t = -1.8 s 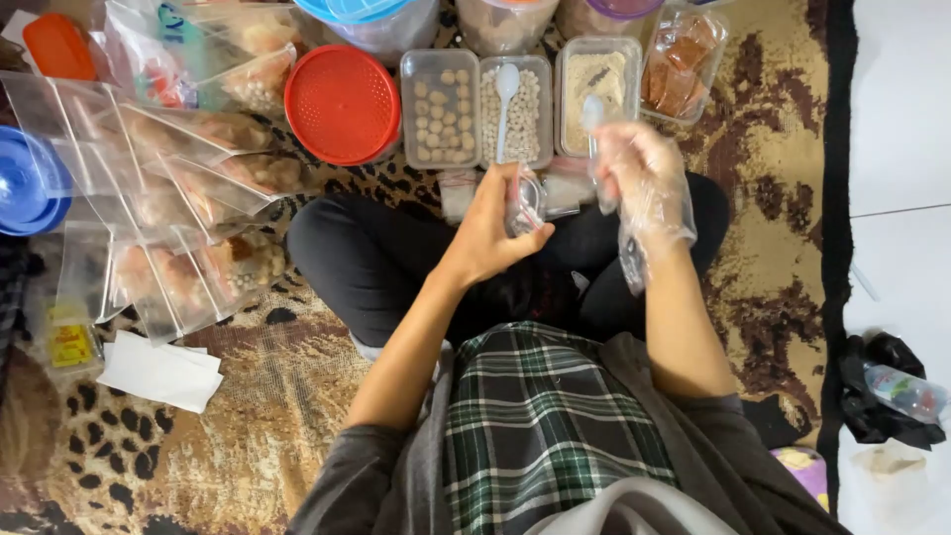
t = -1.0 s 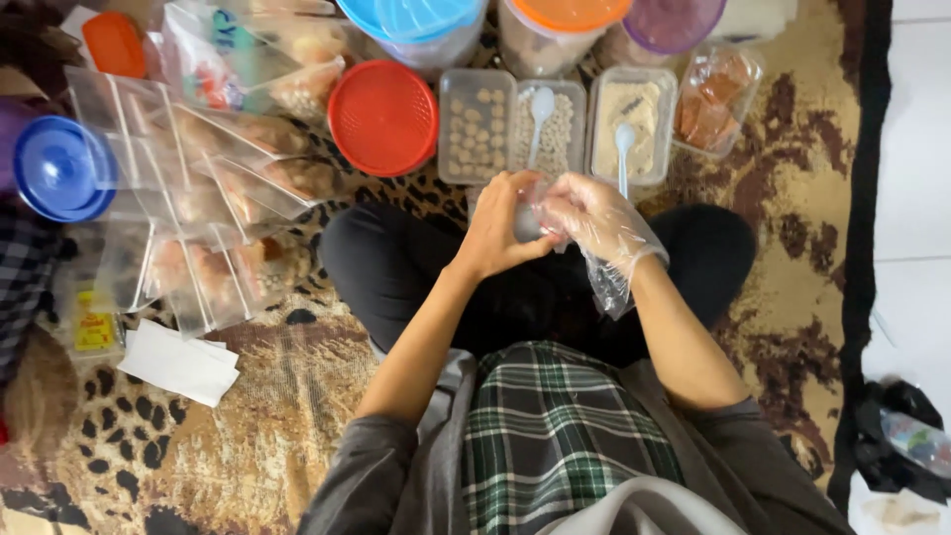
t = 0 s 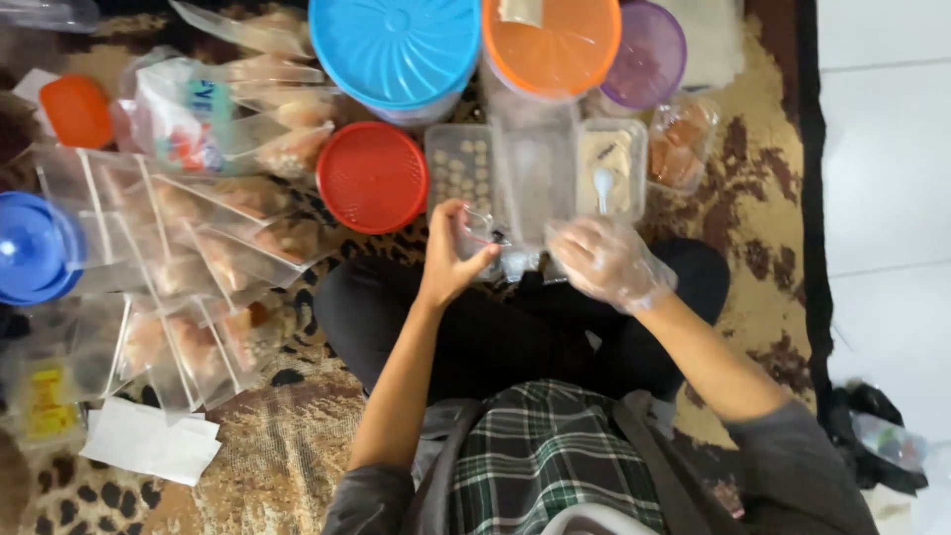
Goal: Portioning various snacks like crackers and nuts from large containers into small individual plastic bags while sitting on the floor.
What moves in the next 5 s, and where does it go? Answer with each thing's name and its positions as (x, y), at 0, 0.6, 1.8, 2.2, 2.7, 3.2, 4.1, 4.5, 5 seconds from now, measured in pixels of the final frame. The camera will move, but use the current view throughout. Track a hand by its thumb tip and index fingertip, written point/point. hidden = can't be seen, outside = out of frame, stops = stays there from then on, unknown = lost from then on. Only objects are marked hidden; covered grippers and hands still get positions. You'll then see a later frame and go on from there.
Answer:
white plastic spoon: (522, 176) (522, 176) (522, 176) (522, 176) (522, 176) (522, 176) (506, 164) (508, 160) (518, 151)
clear rectangular lid: (535, 171) (610, 171) (608, 163) stops
round purple lid: (642, 53) (642, 53) (650, 46) outside (397, 36) (385, 27) stops
left hand: (499, 248)/(465, 204) (500, 243)/(464, 205) (501, 239)/(471, 202) (499, 237)/(473, 200) (492, 234)/(471, 201) (492, 234)/(471, 202) (446, 210)/(467, 199) (439, 207)/(473, 198) (438, 207)/(462, 191)
right hand: (557, 251)/(554, 249) (618, 227)/(616, 228) (640, 91)/(653, 76) (729, 3)/(734, 17) (411, 56)/(421, 59) (558, 103)/(552, 91) (504, 182)/(515, 178) (510, 179)/(516, 176) (511, 167)/(519, 169)

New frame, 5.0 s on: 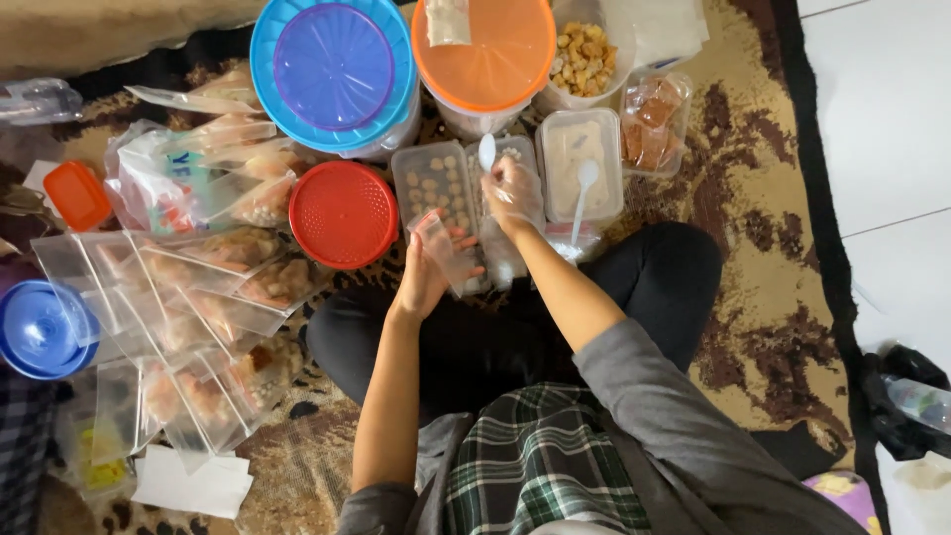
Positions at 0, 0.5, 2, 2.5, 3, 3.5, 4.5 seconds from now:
small clear zip bag: (443, 248) (440, 229) (443, 214) (446, 216) (444, 212) stops
white plastic spoon: (489, 159) (641, 65) hidden hidden (570, 60) hidden hidden
left hand: (412, 231)/(438, 208) (419, 223)/(440, 195) (431, 215)/(440, 181) (439, 217)/(444, 185) (439, 215)/(441, 183) (445, 215)/(447, 184) (415, 208)/(435, 171)
right hand: (486, 176)/(495, 176) (648, 93)/(639, 98) (593, 54)/(590, 78) (605, 13)/(613, 24) (581, 60)/(575, 70) (582, 59)/(592, 64) (595, 38)/(604, 45)

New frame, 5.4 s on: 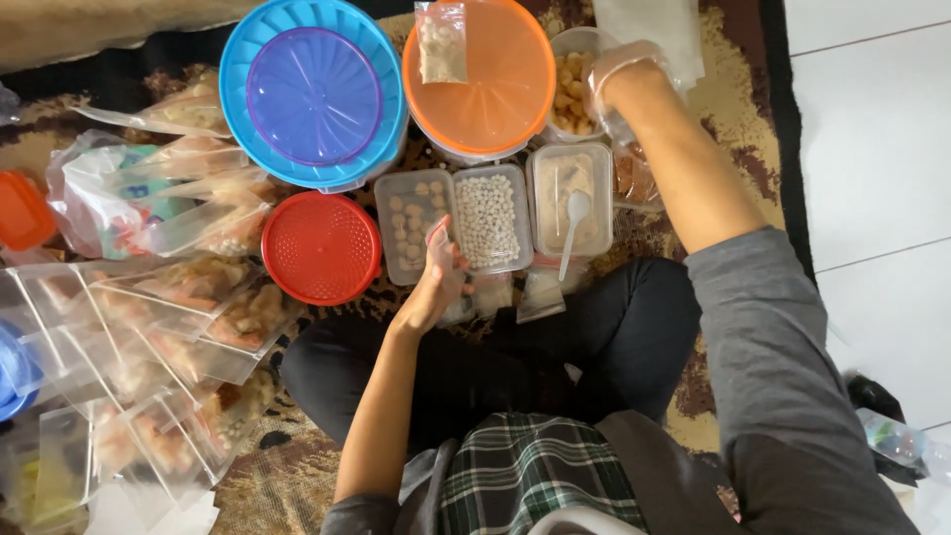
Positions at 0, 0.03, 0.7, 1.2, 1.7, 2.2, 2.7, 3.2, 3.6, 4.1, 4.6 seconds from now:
white plastic spoon: hidden hidden hidden (621, 81) (609, 77) (597, 74) (586, 70) hidden hidden hidden hidden
left hand: (432, 264)/(447, 215) (432, 264)/(448, 215) (431, 256)/(451, 218) (441, 261)/(452, 222) (440, 259)/(447, 221) (446, 260)/(444, 221) (451, 260)/(445, 221) (450, 259)/(443, 221) (454, 260)/(448, 220) (439, 261)/(444, 218) (440, 263)/(446, 217)
right hand: (604, 115)/(613, 100) (603, 115)/(616, 105) (594, 116)/(621, 116) (651, 77)/(637, 78) (583, 79)/(595, 97) (594, 92)/(605, 87) (627, 74)/(625, 77) (596, 88)/(600, 70) (618, 49)/(627, 63) (599, 85)/(623, 86) (586, 100)/(618, 100)

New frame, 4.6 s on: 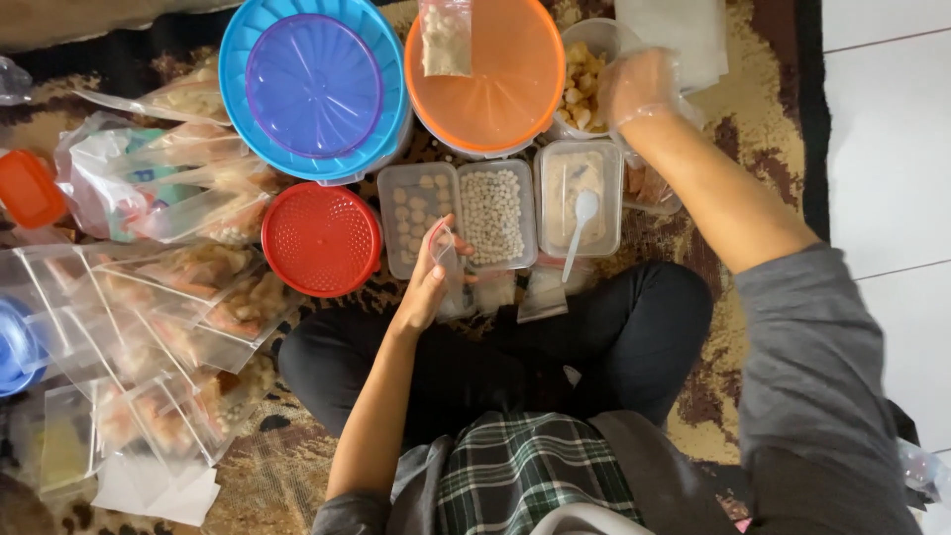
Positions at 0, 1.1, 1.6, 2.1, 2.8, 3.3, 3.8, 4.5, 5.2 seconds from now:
small clear zip bag: (447, 257) (454, 245) (483, 221) (491, 217) (512, 213) (511, 224) stops
white plastic spoon: hidden (596, 112) (590, 106) (611, 83) (598, 95) (590, 89) (583, 95) (583, 89) (597, 89)
left hand: (440, 265)/(449, 215) (463, 258)/(457, 214) (503, 234)/(481, 195) (517, 231)/(485, 191) (545, 230)/(505, 180) (535, 242)/(501, 197) (534, 243)/(500, 198) stops
right hand: (601, 95)/(635, 96) (606, 97)/(603, 108) (615, 98)/(605, 108) (650, 82)/(632, 94) (630, 110)/(623, 111) (622, 109)/(611, 96) (612, 104)/(605, 96) (605, 77)/(589, 86) (613, 93)/(607, 90)

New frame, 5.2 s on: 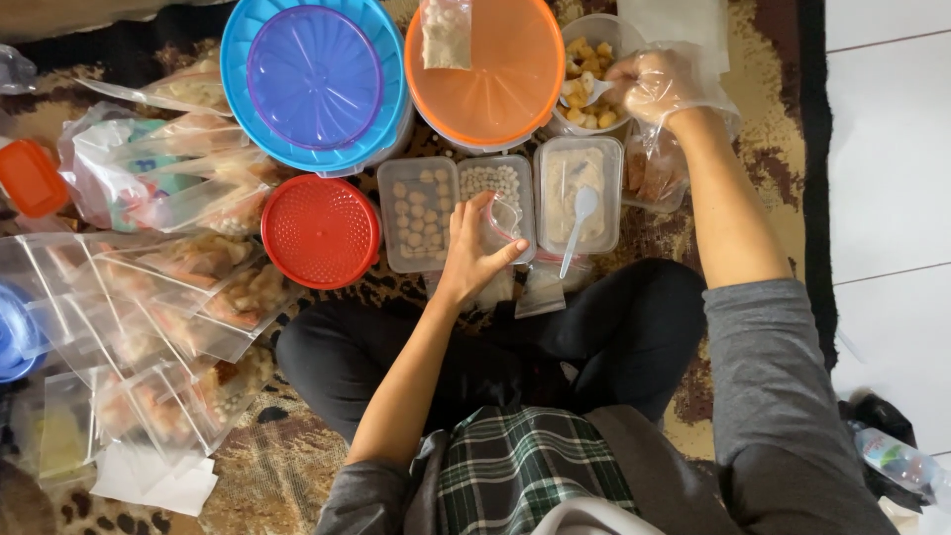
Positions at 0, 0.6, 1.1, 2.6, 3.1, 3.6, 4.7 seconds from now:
small clear zip bag: (504, 224) (503, 227) (504, 224) (522, 274) (530, 287) (509, 278) (510, 267)
white plastic spoon: (597, 88) (614, 82) (618, 91) (548, 286) (531, 303) (526, 294) (519, 268)
left hand: (527, 244)/(495, 195) (526, 245)/(495, 196) (526, 243)/(494, 195) (477, 275)/(502, 264) (483, 273)/(509, 273) (460, 268)/(484, 273) (449, 259)/(476, 243)
right hand: (614, 92)/(607, 89) (638, 80)/(625, 80) (649, 86)/(637, 92) (557, 288)/(589, 288) (584, 261)/(563, 292) (558, 283)/(568, 282) (558, 260)/(553, 271)

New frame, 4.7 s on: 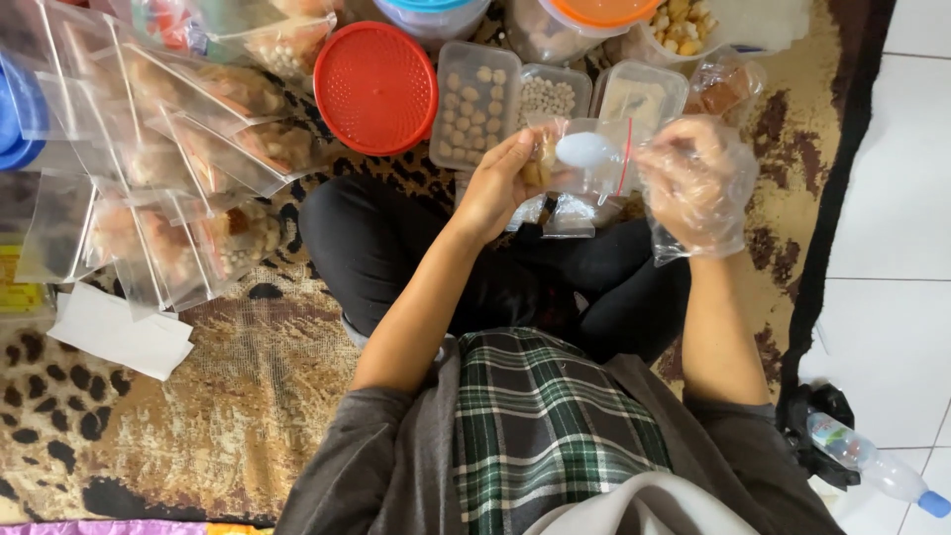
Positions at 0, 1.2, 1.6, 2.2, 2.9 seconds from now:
small clear zip bag: (585, 156) (575, 151) (532, 137) (541, 121) (541, 124)
white plastic spoon: (602, 152) (603, 164) (702, 50) (688, 46) (693, 49)
left hand: (527, 132)/(553, 127) (544, 144)/(560, 123) (494, 125)/(519, 117) (504, 109)/(524, 110) (506, 111)/(527, 113)
right hand: (647, 148)/(638, 159) (655, 153)/(639, 161) (763, 69)/(745, 75) (737, 51)/(714, 57) (721, 40)/(717, 58)

